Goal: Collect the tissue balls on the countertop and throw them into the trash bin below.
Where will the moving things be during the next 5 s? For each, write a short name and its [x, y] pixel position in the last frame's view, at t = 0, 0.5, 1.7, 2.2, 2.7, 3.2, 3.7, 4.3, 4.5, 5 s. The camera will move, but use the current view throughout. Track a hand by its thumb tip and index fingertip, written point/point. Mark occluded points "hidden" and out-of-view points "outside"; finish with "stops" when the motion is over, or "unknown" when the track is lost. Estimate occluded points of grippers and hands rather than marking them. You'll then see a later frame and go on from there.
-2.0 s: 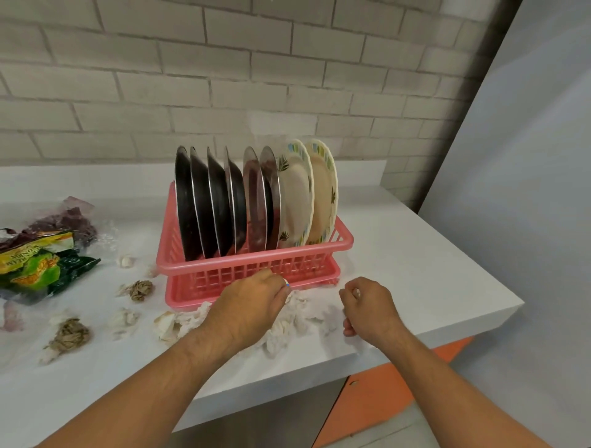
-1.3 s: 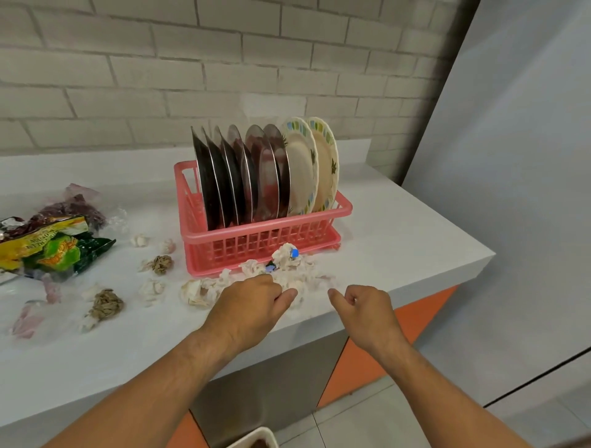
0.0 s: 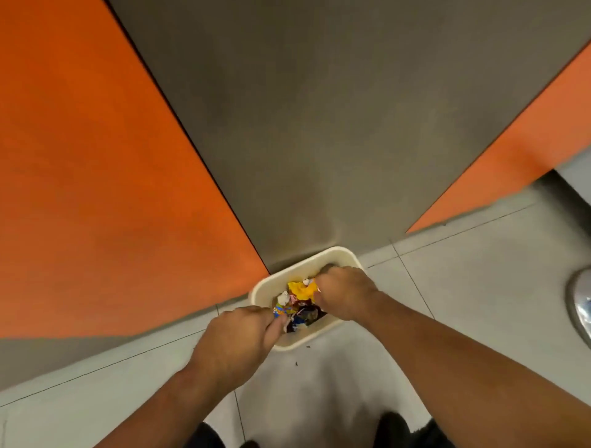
left hand: [285, 313]/[261, 336] [322, 303]/[315, 289] unknown
right hand: [317, 289]/[321, 283] [331, 286]/[329, 275] unknown

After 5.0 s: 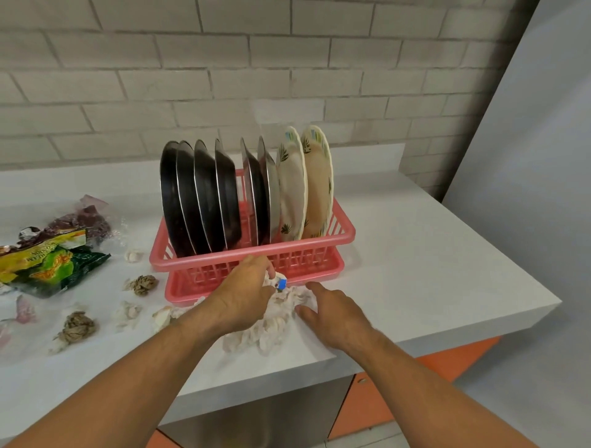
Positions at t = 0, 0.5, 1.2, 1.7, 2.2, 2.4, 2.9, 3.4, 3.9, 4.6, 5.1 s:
small white tissue scrap: [305, 297] [310, 292] [313, 296] [346, 301] hidden hidden hidden hidden hidden hidden hidden
left hand: [273, 282]/[276, 276] [287, 265]/[277, 292] [303, 304]/[325, 297] [294, 282]/[297, 272] [269, 287]/[279, 295] [269, 288]/[252, 315] [242, 303]/[252, 303] [256, 271]/[243, 288] [253, 285]/[265, 275] [277, 283]/[269, 290] [293, 287]/[268, 325]
right hand: [296, 303]/[304, 280] [311, 292]/[310, 298] [314, 293]/[309, 299] [326, 296]/[330, 310] [295, 298]/[310, 326] [279, 312]/[296, 339] [285, 326]/[299, 358] [294, 320]/[311, 350] [298, 314]/[316, 343] [305, 307]/[321, 330] [305, 304]/[322, 332]

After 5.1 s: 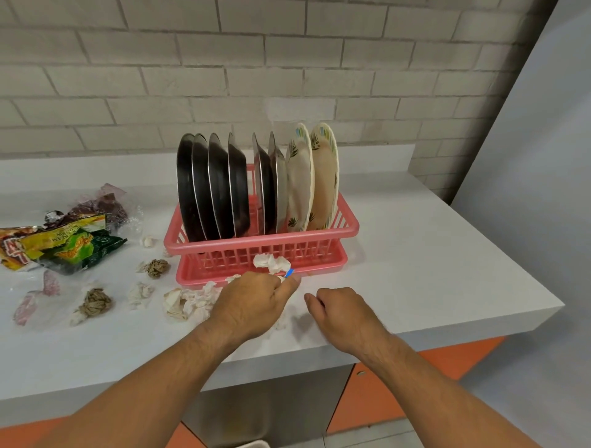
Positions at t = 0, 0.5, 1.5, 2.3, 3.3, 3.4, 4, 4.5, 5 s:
left hand: [296, 273]/[271, 307] [259, 298]/[258, 306] [172, 437]/outside outside outside/[224, 430] [215, 422]/[225, 398] [192, 352]/[206, 331] [272, 322]/[265, 282] [270, 298]/[271, 292]
right hand: [307, 291]/[322, 318] [286, 308]/[301, 322] outside outside [265, 427]/[273, 401] [272, 415]/[279, 389] [260, 323]/[278, 293] [275, 299]/[286, 293] [303, 276]/[327, 288]

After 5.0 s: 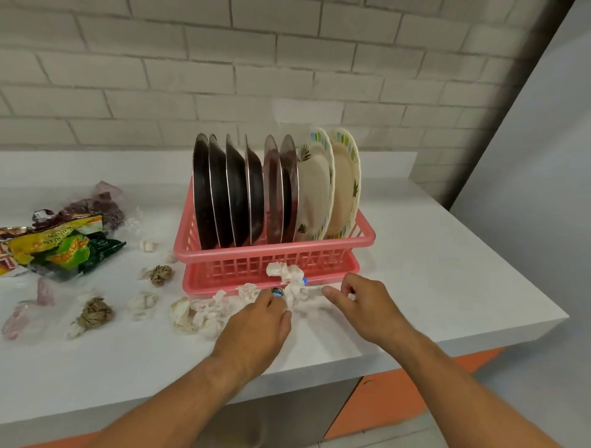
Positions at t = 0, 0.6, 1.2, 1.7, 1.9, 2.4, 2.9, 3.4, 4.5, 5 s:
bright blue wrapper scrap: [305, 281] [302, 281] [312, 285] [327, 289] outside stops
crumpled white tissue: [285, 272] [285, 272] [285, 272] [288, 274] [282, 275] [272, 284] [260, 297] [228, 302] hidden hidden
white tissue ball: [296, 292] [296, 292] [296, 292] [296, 292] [296, 292] [313, 293] [316, 300] [314, 308] hidden hidden
small white tissue ball: [248, 293] [263, 291] [255, 287] hidden hidden hidden hidden hidden hidden hidden
left hand: [287, 310]/[287, 303] [273, 292]/[267, 288] [259, 284]/[269, 292] [291, 265]/[279, 288] [276, 265]/[275, 283] [280, 278]/[283, 292] [278, 303]/[265, 300] [231, 308]/[235, 308] outside outside
right hand: [323, 287]/[348, 301] [297, 289]/[305, 294] [308, 299]/[312, 309] [320, 299]/[325, 307] [332, 288]/[333, 291] [295, 292]/[311, 279] [311, 298]/[318, 291] [310, 311]/[309, 312] outside outside

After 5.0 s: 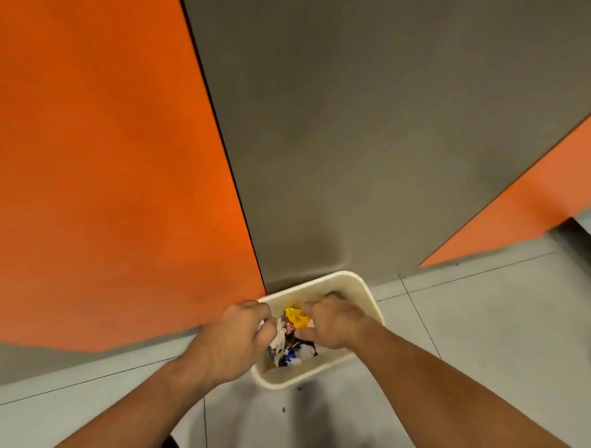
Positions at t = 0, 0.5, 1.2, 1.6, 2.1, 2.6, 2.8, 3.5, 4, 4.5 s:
left hand: [274, 318]/[272, 330] [318, 328]/[308, 309] unknown
right hand: [295, 331]/[303, 310] [330, 298]/[331, 302] unknown

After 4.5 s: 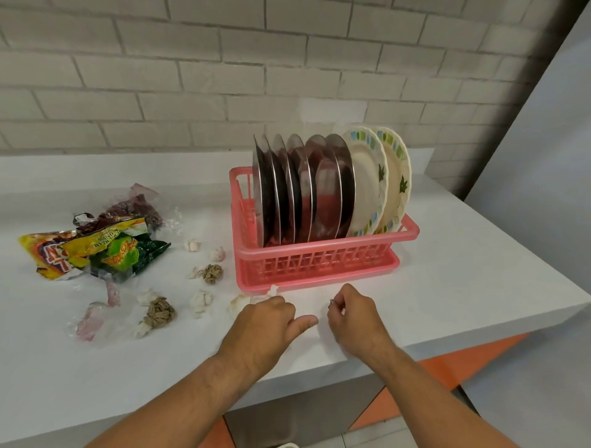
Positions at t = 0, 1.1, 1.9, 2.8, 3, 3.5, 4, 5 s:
blue and silver foil wrapper: [332, 302] hidden [369, 426] outside outside hidden hidden hidden
left hand: [317, 316]/[289, 326] [260, 315]/[274, 299] [325, 437]/[296, 442] outside outside outside outside [242, 303]/[254, 284]
right hand: [334, 303]/[335, 310] [318, 318]/[316, 336] [326, 418]/[357, 432] outside outside outside outside/[336, 446] [266, 301]/[274, 295]

